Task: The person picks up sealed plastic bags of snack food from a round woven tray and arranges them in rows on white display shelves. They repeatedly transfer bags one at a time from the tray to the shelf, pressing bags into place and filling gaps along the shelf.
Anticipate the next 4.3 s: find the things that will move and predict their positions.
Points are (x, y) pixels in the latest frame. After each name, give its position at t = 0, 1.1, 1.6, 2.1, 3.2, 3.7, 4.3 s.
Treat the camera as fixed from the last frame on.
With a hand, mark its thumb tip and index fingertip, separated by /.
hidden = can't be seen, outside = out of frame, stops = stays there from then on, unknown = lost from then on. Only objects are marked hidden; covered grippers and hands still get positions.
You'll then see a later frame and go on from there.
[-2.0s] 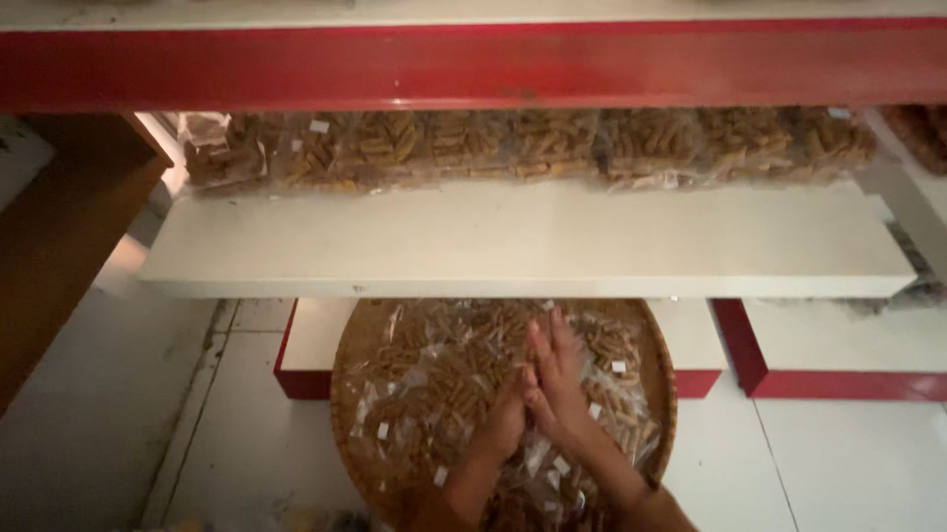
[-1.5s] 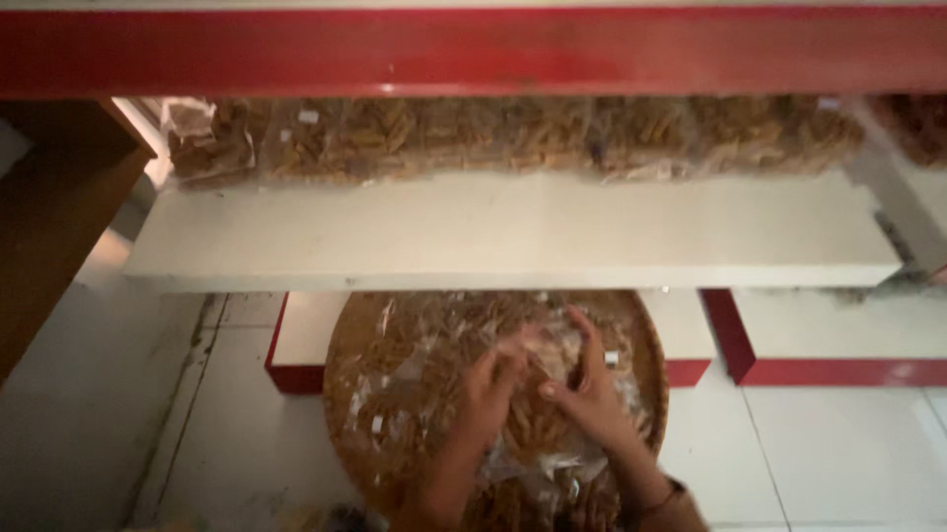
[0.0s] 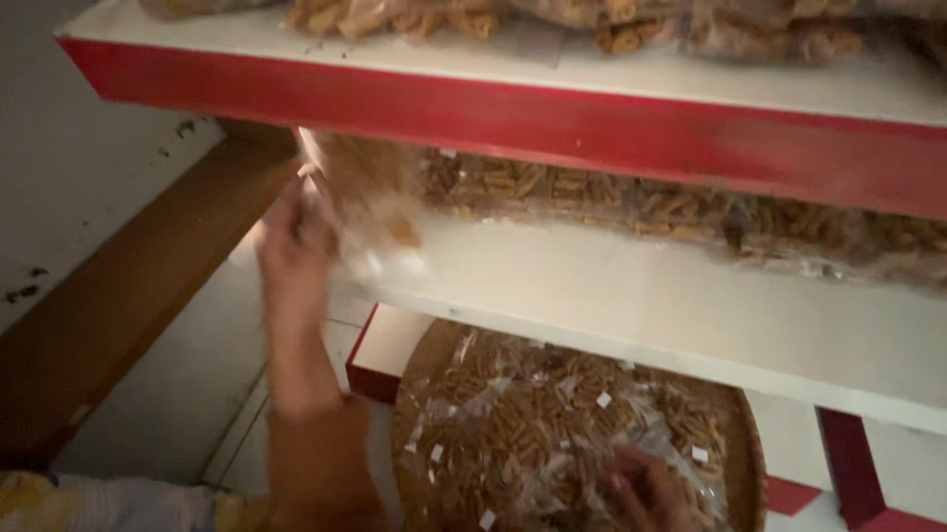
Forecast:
clear bag of snack sticks: (370, 204) (369, 163) (369, 163) (369, 163) (369, 163) hidden hidden
clear bag of snack sticks: hidden hidden (579, 407) (597, 439) (409, 260) hidden hidden
left hand: (327, 219)/(306, 187) (246, 165)/(255, 149) (538, 422)/(534, 402) (559, 428)/(582, 424) (382, 267)/(364, 221) (321, 80)/(307, 62) (345, 101)/(332, 86)
right hand: (617, 461)/(618, 432) (616, 420)/(643, 395) (595, 407)/(608, 388) (572, 467)/(599, 420) (610, 476)/(624, 452) (591, 440)/(600, 421) (569, 449)/(576, 435)

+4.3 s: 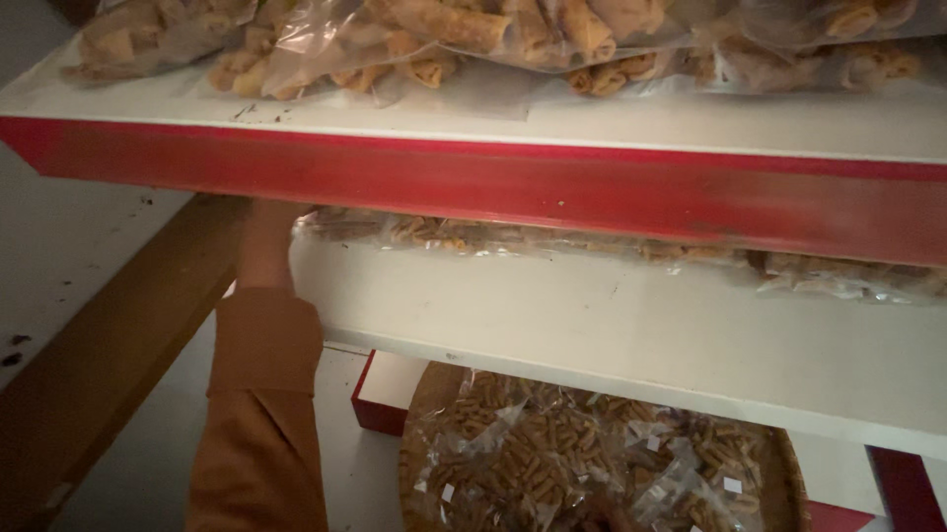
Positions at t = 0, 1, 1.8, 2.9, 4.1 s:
clear bag of snack sticks: hidden (527, 458) (558, 471) (476, 450) (510, 482)
clear bag of snack sticks: hidden hidden (627, 420) (590, 421) (513, 453)
left hand: (324, 134)/(311, 119) (479, 403)/(457, 376) (506, 441)/(518, 419) (484, 463)/(487, 454) (496, 513)/(462, 440)
right hand: (591, 483)/(598, 466) (530, 474)/(552, 432) (579, 506)/(580, 456) (608, 446)/(614, 422) (604, 525)/(611, 468)

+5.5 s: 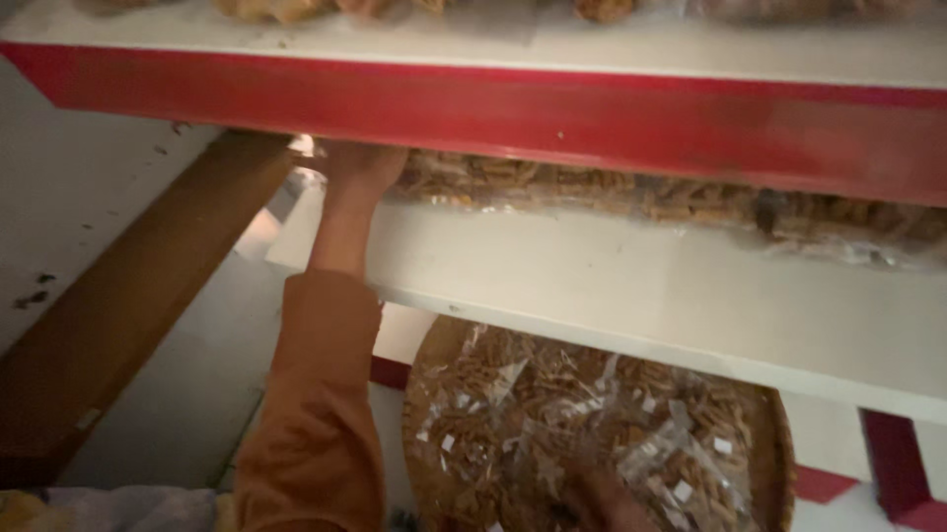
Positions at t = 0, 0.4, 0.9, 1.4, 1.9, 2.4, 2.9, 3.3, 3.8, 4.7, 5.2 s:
clear bag of snack sticks: hidden (516, 380) (509, 373) (550, 402) (569, 432) (557, 442) (467, 414) (453, 422) (552, 466) (545, 394) (538, 312)
clear bag of snack sticks: hidden hidden hidden hidden hidden hidden (564, 464) (573, 428) (565, 439) (555, 438) (568, 376)
left hand: (411, 113)/(362, 90) (470, 348)/(461, 332) (505, 374)/(476, 331) (548, 417)/(526, 389) (552, 413)/(568, 415) (538, 406)/(561, 408) (435, 389)/(462, 378) (425, 404)/(445, 390) (521, 420)/(536, 428) (549, 430)/(524, 416) (454, 420)/(473, 401)
right hand: (571, 468)/(572, 441) (663, 395)/(672, 385) (512, 382)/(516, 374) (559, 423)/(585, 387) (617, 443)/(609, 429) (592, 483)/(600, 463) (578, 481)/(579, 420) (583, 447)/(589, 431) (574, 458)/(598, 407) (572, 486)/(601, 418) (597, 421)/(587, 326)

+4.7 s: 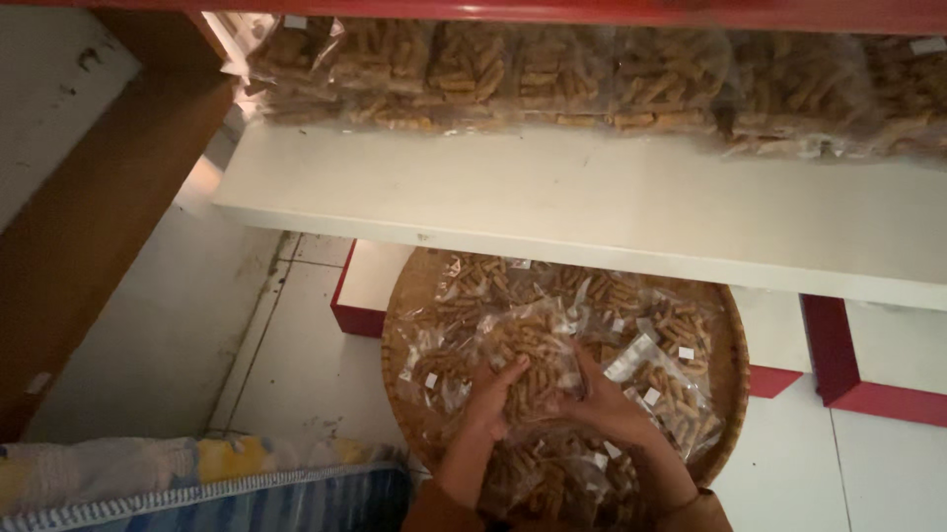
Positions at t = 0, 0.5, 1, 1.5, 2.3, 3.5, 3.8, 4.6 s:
clear bag of snack sticks: (522, 301) (516, 212) hidden hidden hidden hidden hidden hidden
clear bag of snack sticks: (530, 362) (538, 286) (467, 74) (478, 68) stops
clear bag of snack sticks: (515, 470) (515, 470) (515, 470) (515, 470) (497, 412) (471, 356) (444, 368) (477, 378)
clear bag of snack sticks: hidden hidden hidden hidden hidden (516, 456) (521, 444) (594, 403)
left hand: (524, 354)/(499, 347) (431, 353)/(449, 335) (407, 368)/(420, 354) (441, 381)/(442, 362) (499, 426)/(479, 380) (441, 336)/(457, 333) (399, 356)/(423, 342) (447, 356)/(454, 355)
right hand: (548, 401)/(572, 339) (570, 319)/(556, 237) (482, 36)/(504, 10) (589, 205)/(602, 165) (532, 444)/(536, 404) (526, 489)/(527, 415) (544, 467)/(540, 427) (613, 380)/(610, 355)

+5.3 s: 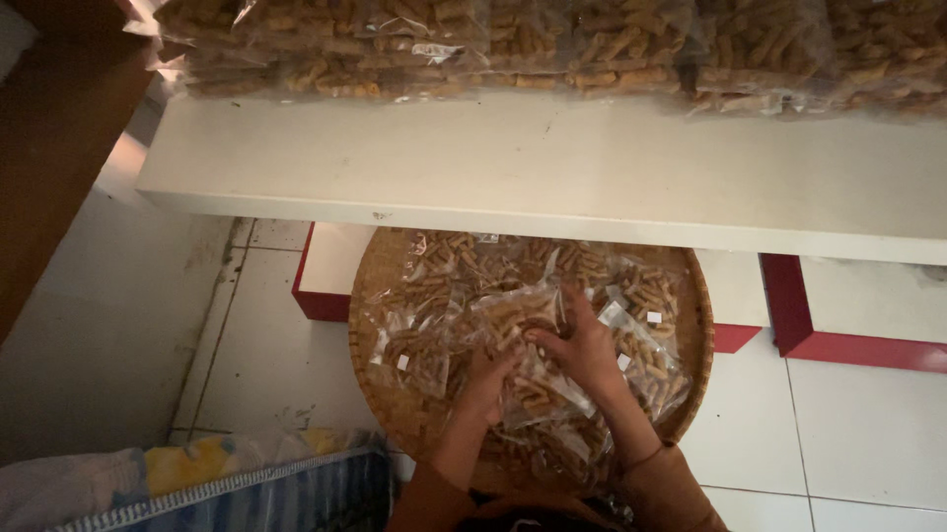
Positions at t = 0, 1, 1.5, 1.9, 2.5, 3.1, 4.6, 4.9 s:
clear bag of snack sticks: (525, 347) (596, 49) (557, 35) (545, 20) stops
clear bag of snack sticks: (633, 352) (633, 352) (633, 352) (633, 352) (615, 349) (572, 322) (404, 359) (434, 360)
clear bag of snack sticks: hidden (561, 421) (561, 421) (561, 421) (561, 421) (561, 421) (538, 406) (565, 367)
left hand: (523, 343)/(484, 337) (429, 355)/(443, 340) (412, 365)/(421, 353) (443, 368)/(447, 356) (587, 336)/(577, 332) (507, 306)/(524, 308) (390, 359)/(369, 347) (427, 358)/(412, 354)
right hand: (534, 334)/(567, 280) outside outside (613, 280)/(630, 244) (629, 375)/(645, 337) (597, 348)/(598, 309) (559, 441)/(546, 383) (600, 378)/(596, 339)

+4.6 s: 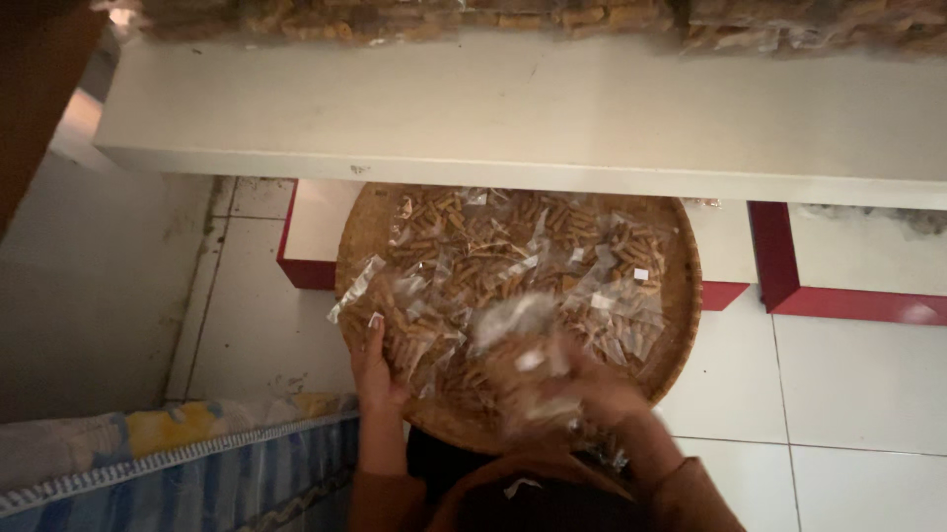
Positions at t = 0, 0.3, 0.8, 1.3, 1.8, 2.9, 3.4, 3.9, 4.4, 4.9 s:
clear bag of snack sticks: (392, 322) (423, 323) (503, 345) hidden hidden hidden hidden hidden hidden hidden
clear bag of snack sticks: (525, 362) (552, 323) (523, 331) (517, 317) (500, 310) outside outside outside stops
clear bag of snack sticks: (614, 318) (614, 318) (614, 318) (614, 318) (614, 318) (614, 318) (614, 318) (614, 318) (584, 282) (545, 328)
left hand: (379, 322)/(357, 312) (416, 322)/(401, 319) (479, 320)/(478, 327) (514, 329)/(482, 312) (497, 315)/(485, 306) (442, 333)/(448, 318) (451, 346)/(460, 332) (489, 351)/(497, 345) (538, 324)/(540, 317) (511, 302)/(529, 285)
right hand: (547, 397)/(535, 342) (587, 335)/(584, 298) (548, 357)/(556, 310) (555, 354)/(557, 298) (546, 355)/(554, 310) outside outside (625, 288)/(653, 257) (588, 320)/(590, 297) (581, 325)/(573, 287)

